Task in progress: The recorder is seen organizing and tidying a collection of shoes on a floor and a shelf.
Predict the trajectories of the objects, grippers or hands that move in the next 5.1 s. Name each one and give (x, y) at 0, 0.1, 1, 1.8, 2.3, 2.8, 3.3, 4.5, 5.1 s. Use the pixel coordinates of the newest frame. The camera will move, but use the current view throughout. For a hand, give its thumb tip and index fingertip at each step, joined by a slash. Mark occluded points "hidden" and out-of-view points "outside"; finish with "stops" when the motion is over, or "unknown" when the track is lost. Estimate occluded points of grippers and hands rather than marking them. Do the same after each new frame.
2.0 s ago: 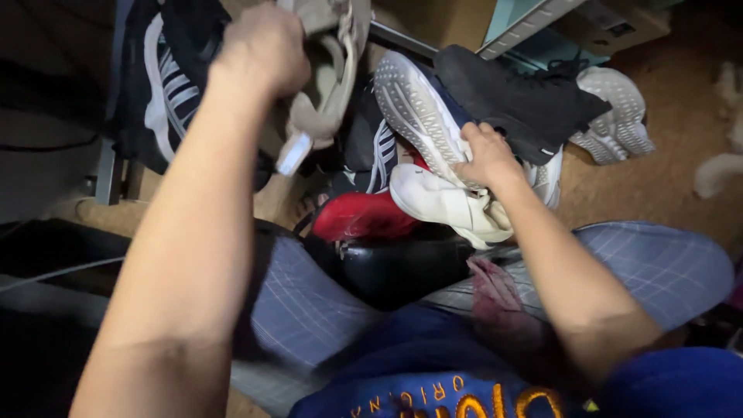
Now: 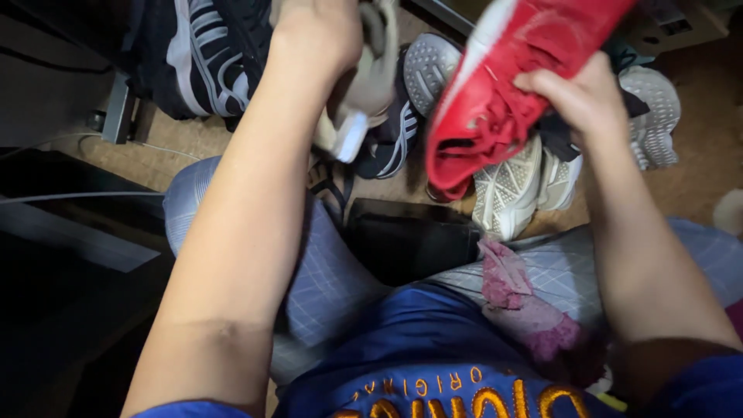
beige lace-up sneaker: hidden (343, 110) (311, 95) (311, 95) (311, 95) (311, 95) (311, 95) (317, 98) (320, 97)
beige lace-up sneaker: hidden hidden hidden hidden (561, 177) (561, 177) (528, 165) (456, 89) (478, 58)
red sneaker: (511, 81) (488, 83) (412, 27) (426, 55) (502, 60) (461, 108) stops
red sneaker: (450, 190) (450, 190) (425, 170) (493, 82) (535, 74) (472, 183) stops
off-white sneaker with patterned sole: (507, 192) (507, 192) (507, 192) (507, 192) (507, 192) (550, 193) (510, 208) (484, 220) (484, 220)
right hand: (522, 82)/(525, 49) (500, 72)/(500, 42) (422, 190)/(418, 175) (467, 180)/(442, 164) (570, 142)/(559, 135) (588, 159)/(574, 151) (526, 204)/(534, 198) (483, 216)/(489, 188) (456, 138)/(471, 77)

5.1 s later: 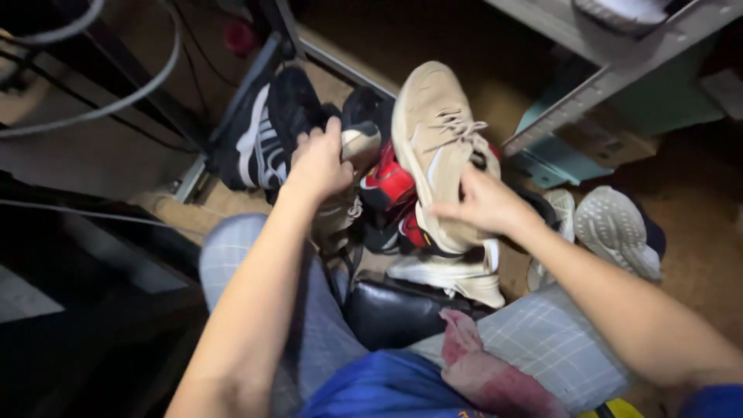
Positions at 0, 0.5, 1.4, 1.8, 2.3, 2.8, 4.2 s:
beige lace-up sneaker: (342, 180) (356, 138) (354, 103) (366, 117) (338, 61) (411, 114) (437, 181)
beige lace-up sneaker: (443, 157) (455, 113) (448, 146) (451, 151) (468, 122) (458, 216) (500, 170)
left hand: (345, 165)/(333, 126) (354, 90)/(337, 89) (366, 112)/(334, 58) (363, 92)/(345, 47) (346, 79)/(303, 32) (408, 122)/(386, 64) (465, 160)/(461, 161)
right hand: (433, 211)/(447, 172) (462, 156)/(459, 101) (440, 179)/(450, 140) (456, 165)/(473, 140) (452, 149)/(465, 128) (435, 200)/(432, 159) (609, 85)/(595, 79)

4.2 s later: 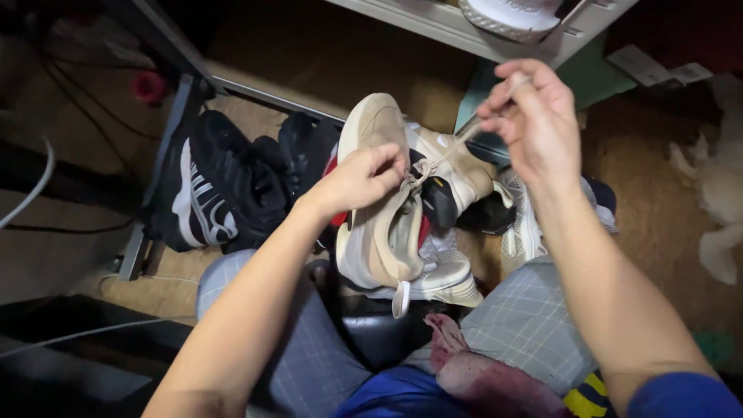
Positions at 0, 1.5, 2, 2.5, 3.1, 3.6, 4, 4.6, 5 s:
beige lace-up sneaker: (381, 203) (384, 191) (383, 201) (379, 199) (373, 190) (365, 179) (369, 184) stops
left hand: (403, 174)/(401, 174) (343, 121)/(345, 118) (336, 152)/(328, 142) (382, 195)/(395, 174) (386, 177)/(387, 169) (368, 174)/(375, 170) (380, 164)/(379, 165) (383, 147)/(385, 161) (367, 136)/(376, 144)
right hand: (516, 74)/(503, 70) (493, 147)/(494, 131) (391, 178)/(391, 166) (424, 185)/(419, 184) (412, 172)/(405, 166) (396, 179)/(395, 176) (403, 167)/(404, 167) (413, 149)/(401, 154) (422, 128)/(416, 132)

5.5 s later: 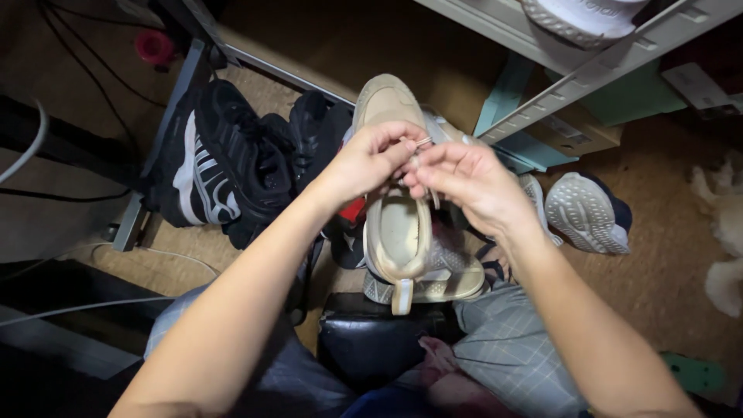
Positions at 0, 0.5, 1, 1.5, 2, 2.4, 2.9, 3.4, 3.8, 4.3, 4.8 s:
beige lace-up sneaker: (392, 192) (401, 193) (397, 187) (398, 191) (399, 193) (400, 192) (409, 194) (405, 192) (368, 182) (376, 181) (392, 184)
beige lace-up sneaker: (443, 132) (443, 132) (443, 132) (443, 132) (443, 132) (443, 132) (443, 132) (465, 163) (454, 180) (439, 195) (469, 200)
left hand: (414, 145)/(428, 144) (418, 153)/(422, 144) (420, 164)/(413, 155) (422, 165)/(415, 155) (421, 168)/(421, 160) (422, 174)/(428, 158) (412, 180)/(403, 169) (426, 199)/(426, 151) (358, 168)/(374, 134) (387, 201)/(410, 157) (402, 218)/(416, 166)
right hand: (423, 171)/(412, 165) (422, 149)/(411, 143) (427, 150)/(417, 136) (427, 155)/(422, 146) (433, 165)/(437, 149) (442, 157)/(423, 149) (461, 158)/(456, 150) (476, 166)/(494, 154) (451, 216)/(474, 181) (419, 253)/(428, 237) (470, 165)/(489, 142)

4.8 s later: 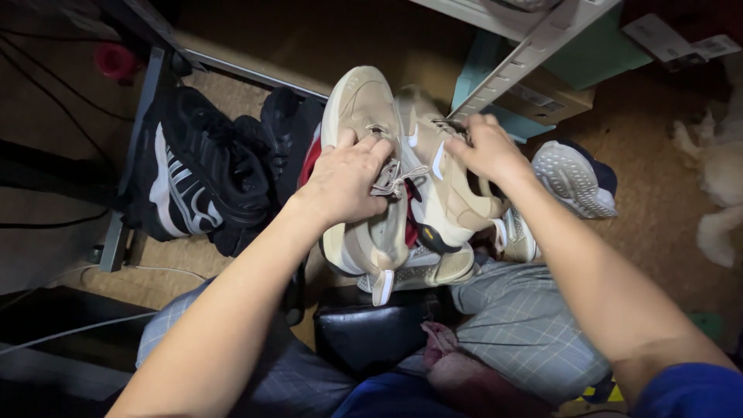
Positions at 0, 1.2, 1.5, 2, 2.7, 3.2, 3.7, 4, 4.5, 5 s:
beige lace-up sneaker: (366, 174) (320, 265) stops
beige lace-up sneaker: (450, 180) (398, 197) (407, 190) (409, 190) (411, 185) (415, 183) (398, 195) (400, 191) (401, 187) (406, 188)
left hand: (382, 207)/(388, 153) (393, 160)/(394, 151) (399, 160)/(398, 147) (387, 139)/(380, 118) (391, 154)/(395, 152) (389, 157)/(393, 150) (394, 191)/(402, 196) (386, 168)/(386, 165) (391, 164)/(387, 167) (405, 160)/(399, 150)
right hand: (446, 144)/(463, 119) (414, 176)/(418, 168) (387, 188)/(410, 158) (409, 157)/(406, 154) (433, 148)/(419, 122) (422, 173)/(407, 134) (425, 195)/(416, 189) (436, 170)/(433, 170) (414, 163)/(421, 154) (414, 153)/(411, 150)

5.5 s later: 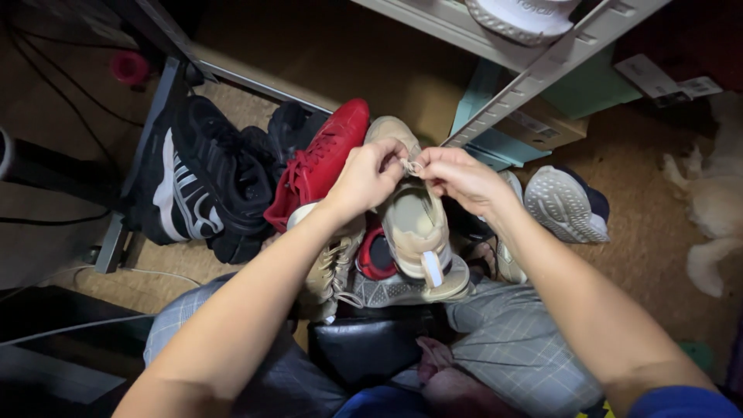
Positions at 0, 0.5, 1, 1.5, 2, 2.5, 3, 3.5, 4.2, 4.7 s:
left hand: (404, 161)/(402, 158) (413, 170)/(410, 166) (411, 174)/(409, 165) (398, 135)/(395, 138) (401, 182)/(394, 174) (394, 128)/(411, 135) (409, 194)/(409, 181) (394, 155)/(399, 159) (398, 188)/(393, 172) (370, 181)/(377, 168)
right hand: (423, 171)/(419, 172) (431, 159)/(430, 165) (427, 166)/(424, 167) (462, 123)/(459, 106) (420, 181)/(417, 166) (421, 198)/(408, 196) (419, 194)/(411, 194) (421, 185)/(412, 187) (417, 185)/(412, 190) (419, 187)/(415, 193)

